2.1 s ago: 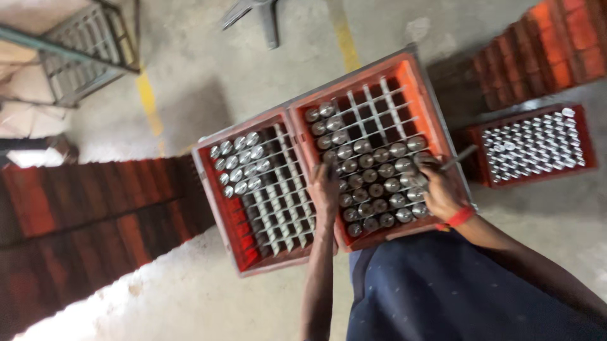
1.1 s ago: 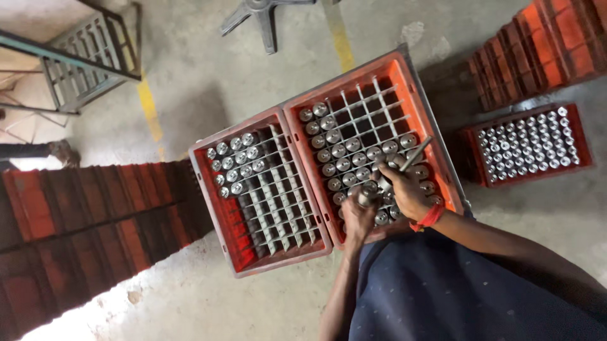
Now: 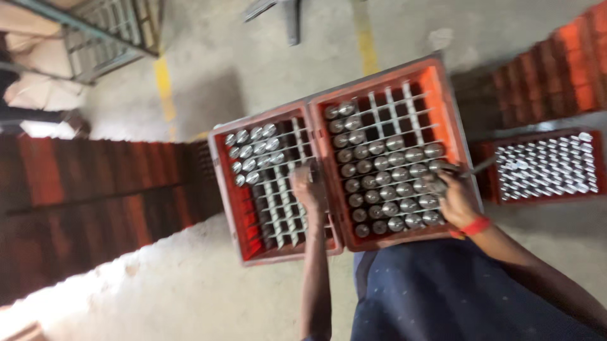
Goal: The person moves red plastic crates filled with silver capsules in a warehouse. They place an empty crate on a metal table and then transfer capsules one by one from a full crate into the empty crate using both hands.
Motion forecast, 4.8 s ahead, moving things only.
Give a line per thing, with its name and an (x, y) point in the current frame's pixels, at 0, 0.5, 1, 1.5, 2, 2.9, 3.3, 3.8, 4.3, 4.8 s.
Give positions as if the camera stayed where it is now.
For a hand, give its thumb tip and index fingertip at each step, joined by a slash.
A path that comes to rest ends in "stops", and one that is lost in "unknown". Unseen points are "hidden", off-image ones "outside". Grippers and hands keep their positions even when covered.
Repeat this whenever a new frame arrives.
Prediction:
metal hand tool with rod handle: (457, 176) (457, 190) (412, 182) (419, 191) (464, 161) (455, 191) (411, 191) (419, 188) (468, 176) (467, 184)
silver capsule: (252, 177) (247, 191) (382, 209) (397, 210) (400, 148) (410, 139) stops
silver capsule: (240, 180) (240, 180) (240, 180) (240, 180) (240, 180) (233, 188) (337, 199) (403, 211) (422, 139) (429, 134)
left hand: (311, 167)/(311, 159) (252, 193)/(238, 191) (387, 210)/(384, 203) (404, 220)/(397, 211) (397, 164)/(396, 138) (241, 187)/(225, 186) (345, 196)/(344, 198) (413, 225)/(401, 204) (408, 164)/(423, 137) (289, 162)/(269, 154)
right hand: (440, 171)/(436, 170) (438, 187)/(436, 182) (393, 178)/(391, 176) (396, 188)/(394, 184) (447, 150)/(446, 144) (437, 186)/(435, 180) (395, 189)/(391, 185) (400, 186)/(397, 183) (451, 166)/(450, 162) (449, 178)/(447, 173)

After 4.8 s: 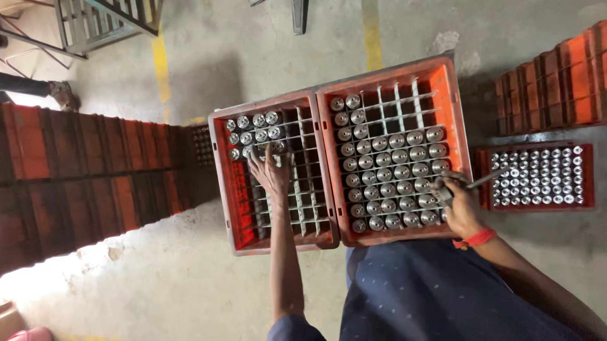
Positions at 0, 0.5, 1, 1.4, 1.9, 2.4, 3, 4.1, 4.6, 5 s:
metal hand tool with rod handle: (464, 188) (446, 196) (416, 185) (425, 181) (460, 158) (456, 177) (444, 192) (452, 166) (457, 185) (449, 195)
silver capsule: (278, 147) (276, 172) (396, 203) (403, 201) (375, 161) (377, 129) stops
silver capsule: (263, 149) (263, 149) (263, 149) (263, 149) (263, 149) (263, 149) (267, 174) (370, 121) (374, 113) (374, 113)
silver capsule: (248, 152) (248, 152) (248, 152) (248, 152) (248, 152) (248, 152) (248, 152) (248, 152) (248, 152) (241, 164)
left hand: (289, 152)/(269, 143) (287, 171)/(279, 159) (403, 213)/(397, 202) (409, 213)/(399, 202) (378, 162)/(368, 147) (308, 147)/(304, 136) (275, 176)/(266, 167) (364, 128)/(365, 106) (256, 143)/(241, 141) (245, 165)/(228, 163)
right hand: (447, 180)/(446, 175) (426, 190)/(426, 185) (397, 177)/(395, 175) (404, 178)/(400, 175) (444, 146)/(442, 141) (438, 170)/(437, 165) (424, 187)/(424, 182) (435, 158)/(434, 154) (438, 179)/(438, 176) (429, 190)/(427, 186)

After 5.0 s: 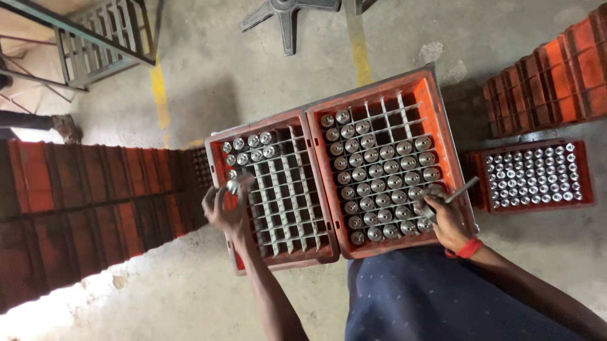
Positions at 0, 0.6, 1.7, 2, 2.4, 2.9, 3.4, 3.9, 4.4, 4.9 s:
metal hand tool with rod handle: (446, 201) (407, 192) (455, 190) (449, 197) (416, 198) (405, 194) (448, 165) (448, 186) (422, 196) (411, 196)
silver capsule: (238, 184) (388, 211) (359, 112) stops
silver capsule: (232, 174) (232, 174) (232, 174) (225, 180) (315, 196) (389, 211) (376, 140) (381, 137) stops
silver capsule: (268, 152) (268, 152) (268, 152) (268, 152) (268, 152) (268, 152) (268, 152) (269, 152) (314, 189) (397, 212)
left hand: (243, 185)/(227, 184) (395, 221)/(386, 208) (246, 171)/(222, 169) (238, 174)/(222, 176) (327, 187)/(325, 189) (397, 219)/(388, 207) (366, 151)/(383, 129) (277, 149)/(259, 142) (315, 186)/(320, 184) (403, 223)/(393, 205)
right hand: (425, 196)/(424, 193) (386, 189)/(384, 188) (437, 183)/(438, 180) (432, 193)/(434, 190) (399, 196)/(397, 190) (384, 192)/(382, 191) (431, 157)/(431, 152) (429, 181)/(429, 177) (407, 194)/(403, 190) (390, 194)/(388, 189)

